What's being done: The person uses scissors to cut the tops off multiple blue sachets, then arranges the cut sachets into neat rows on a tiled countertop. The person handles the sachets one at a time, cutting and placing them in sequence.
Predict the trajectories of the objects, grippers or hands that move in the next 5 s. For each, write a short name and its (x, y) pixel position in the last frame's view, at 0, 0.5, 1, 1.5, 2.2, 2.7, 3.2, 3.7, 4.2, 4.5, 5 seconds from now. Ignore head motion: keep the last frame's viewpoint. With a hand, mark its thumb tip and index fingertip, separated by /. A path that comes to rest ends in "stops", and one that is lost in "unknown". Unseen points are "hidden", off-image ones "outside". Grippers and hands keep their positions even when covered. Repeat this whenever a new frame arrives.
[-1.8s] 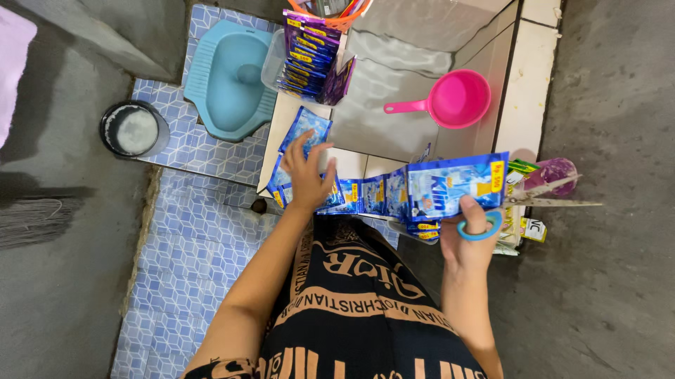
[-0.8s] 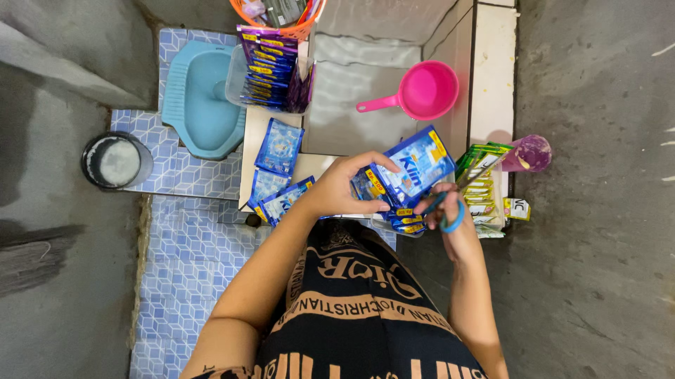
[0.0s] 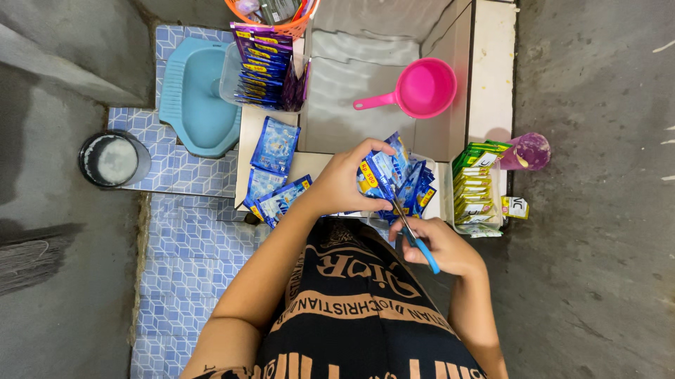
blue-handled scissors: (408, 228) (396, 221) (392, 222) (391, 221) (385, 217) (381, 214) (382, 217) (447, 200) (466, 186) (467, 184) (401, 195)
blue detergent sachet: (391, 162) (384, 175) (385, 183) (388, 185) (382, 188) (382, 192) (383, 194) (393, 196) (423, 186) (410, 187) (419, 177)
left hand: (388, 209)/(389, 154) (383, 211)/(388, 158) (382, 213)/(394, 160) (379, 216)/(397, 167) (375, 217)/(388, 176) (375, 222)/(382, 185) (377, 219)/(382, 183) (383, 221)/(387, 181) (386, 204)/(387, 159) (385, 197)/(382, 160) (389, 186)/(385, 151)
right hand: (401, 259)/(395, 241) (389, 243)/(381, 231) (383, 243)/(373, 235) (383, 247)/(372, 235) (375, 239)/(366, 234) (373, 238)/(368, 235) (368, 243)/(370, 238) (401, 211)/(433, 194) (428, 187)/(448, 191) (433, 183)/(447, 181) (368, 199)/(381, 191)

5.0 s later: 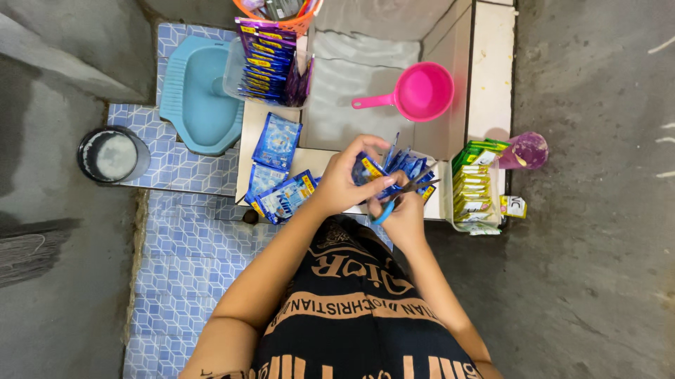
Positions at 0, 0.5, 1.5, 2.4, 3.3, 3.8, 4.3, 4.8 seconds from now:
blue-handled scissors: (400, 193) (431, 187) (403, 237) (381, 221) (373, 218) (370, 215) (366, 210) (365, 206)
strip of blue sachets: (297, 193) (291, 193) (280, 190) stops
blue detergent sachet: (371, 174) (395, 172) (379, 168) (380, 173) (378, 178) stops
left hand: (388, 183)/(384, 148) (355, 203)/(362, 164) (362, 201)/(360, 156) (360, 203)/(368, 162) (358, 209)/(366, 177) (356, 210)/(366, 180) stops
right hand: (367, 196)/(380, 188) (393, 185)/(395, 180) (403, 272)/(402, 257) (379, 250)/(374, 239) (368, 248)/(364, 235) (364, 241)/(360, 232) (362, 231)/(358, 226) (361, 226)/(358, 220)

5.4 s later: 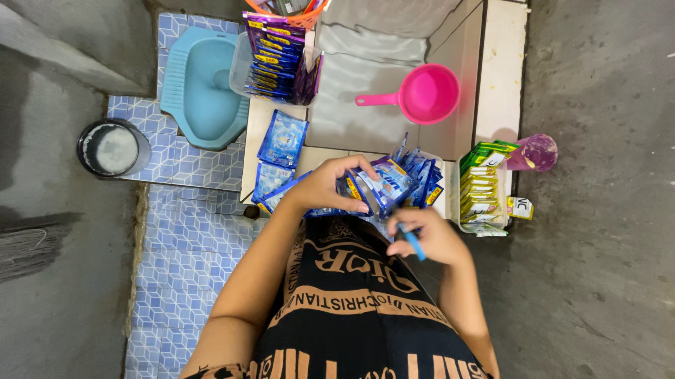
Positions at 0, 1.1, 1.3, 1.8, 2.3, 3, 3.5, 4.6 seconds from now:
blue-handled scissors: (399, 224) (466, 186) (464, 183) (410, 189) (418, 178) (478, 181) (468, 181) (406, 219)
strip of blue sachets: (289, 187) (296, 190) (295, 190) (292, 192) (315, 192) (336, 189) (288, 197) (277, 198)
blue detergent sachet: (386, 184) (422, 184) (411, 184) (417, 170) hidden hidden hidden hidden
blue detergent sachet: hidden (362, 186) (360, 185) (362, 183) (364, 178) (436, 168) (424, 167) (373, 162)
left hand: (363, 212)/(374, 180) (378, 201)/(377, 176) (376, 197)/(377, 174) (375, 191)/(371, 169) (317, 220)/(312, 163) (325, 219)/(308, 155) (383, 203)/(397, 180) (381, 201)/(387, 145)
right hand: (389, 254)/(395, 238) (431, 189)/(443, 183) (428, 187)/(436, 185) (367, 205)/(391, 195) (384, 183)/(395, 173) (461, 171)/(452, 151) (452, 168)/(436, 150) (401, 248)/(397, 235)

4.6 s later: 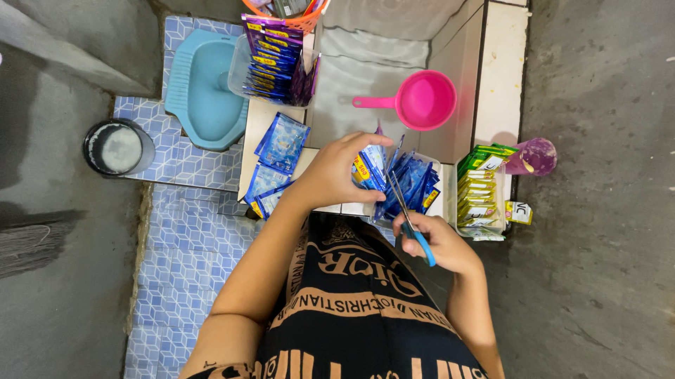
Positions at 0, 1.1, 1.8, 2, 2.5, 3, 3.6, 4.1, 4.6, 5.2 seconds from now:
blue-handled scissors: (407, 219) (394, 218) (389, 216) (387, 217) (384, 216) (382, 211) (379, 204) (399, 210) (453, 193) (472, 185)
blue detergent sachet: (376, 160) (382, 167) (376, 176) (378, 176) (382, 175) (382, 181) (390, 189) (379, 176) (407, 182) (430, 191)
left hand: (382, 199)/(390, 143) (379, 207)/(394, 156) (371, 205)/(383, 172) (371, 208)/(380, 175) (369, 209)/(381, 177) (368, 208)/(383, 175) (368, 214)/(388, 183) (366, 207)/(388, 171) (382, 216)/(407, 171) (386, 196)/(379, 184)
right hand: (401, 247)/(397, 235) (393, 245)/(388, 239) (383, 247)/(379, 236) (381, 250)/(375, 237) (375, 247)/(370, 231) (375, 239)/(369, 227) (373, 228)/(370, 197) (378, 237)/(390, 226) (410, 183)/(434, 184) (443, 188)/(455, 191)

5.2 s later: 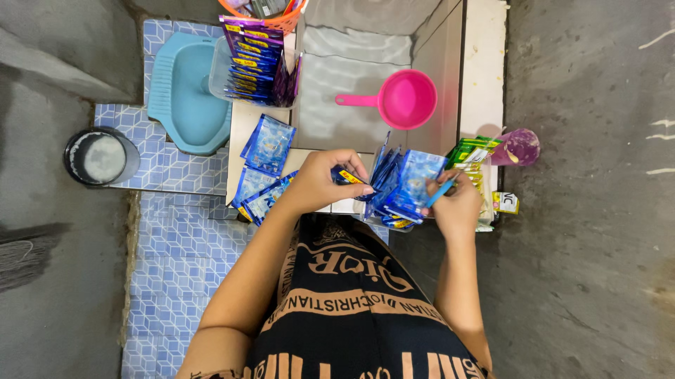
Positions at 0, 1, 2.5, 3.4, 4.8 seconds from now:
blue-handled scissors: (457, 176) (402, 200) (380, 217) (372, 220) (360, 213)
strip of blue sachets: (269, 195) (300, 213) (305, 205) (317, 204) (321, 206)
blue detergent sachet: (350, 179) (382, 174) (354, 156) (358, 167) (358, 201)
left hand: (369, 192)/(361, 181) (340, 210)/(344, 159) (344, 211)/(342, 146) (347, 219)/(351, 174) (344, 233)/(360, 194)
right hand: (428, 181)/(440, 183) (373, 193)/(378, 171) (379, 255)/(377, 232) (380, 254)/(370, 239) (367, 243)/(352, 208)

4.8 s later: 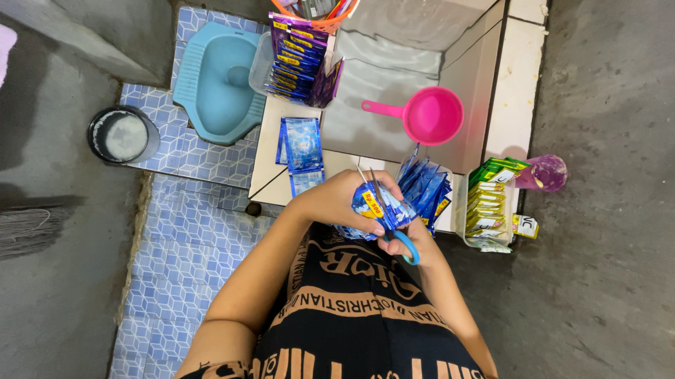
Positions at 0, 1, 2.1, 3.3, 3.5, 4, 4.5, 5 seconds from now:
blue-handled scissors: (387, 219) (438, 201) (461, 184) (430, 190) (432, 191) (430, 221) (398, 234) (391, 235)
strip of blue sachets: (356, 207) (364, 209) (363, 201) (341, 192) (346, 188) (332, 185) (340, 189) (343, 192)
blue detergent sachet: (394, 207) (400, 199) (429, 192) hidden hidden hidden hidden hidden
left hand: (377, 237)/(396, 200) (386, 234)/(403, 196) (389, 211)/(394, 176) (358, 213)/(364, 191) (370, 208)/(369, 174) (358, 199)/(362, 145) (363, 209)/(366, 161) (366, 217)/(368, 172)
right hand: (394, 249)/(377, 213) (398, 211)/(423, 195) (435, 196)/(451, 185) (401, 189)/(400, 170) (409, 181)/(406, 171) (434, 249)/(412, 235) (409, 279)/(394, 254) (393, 270)/(379, 246)

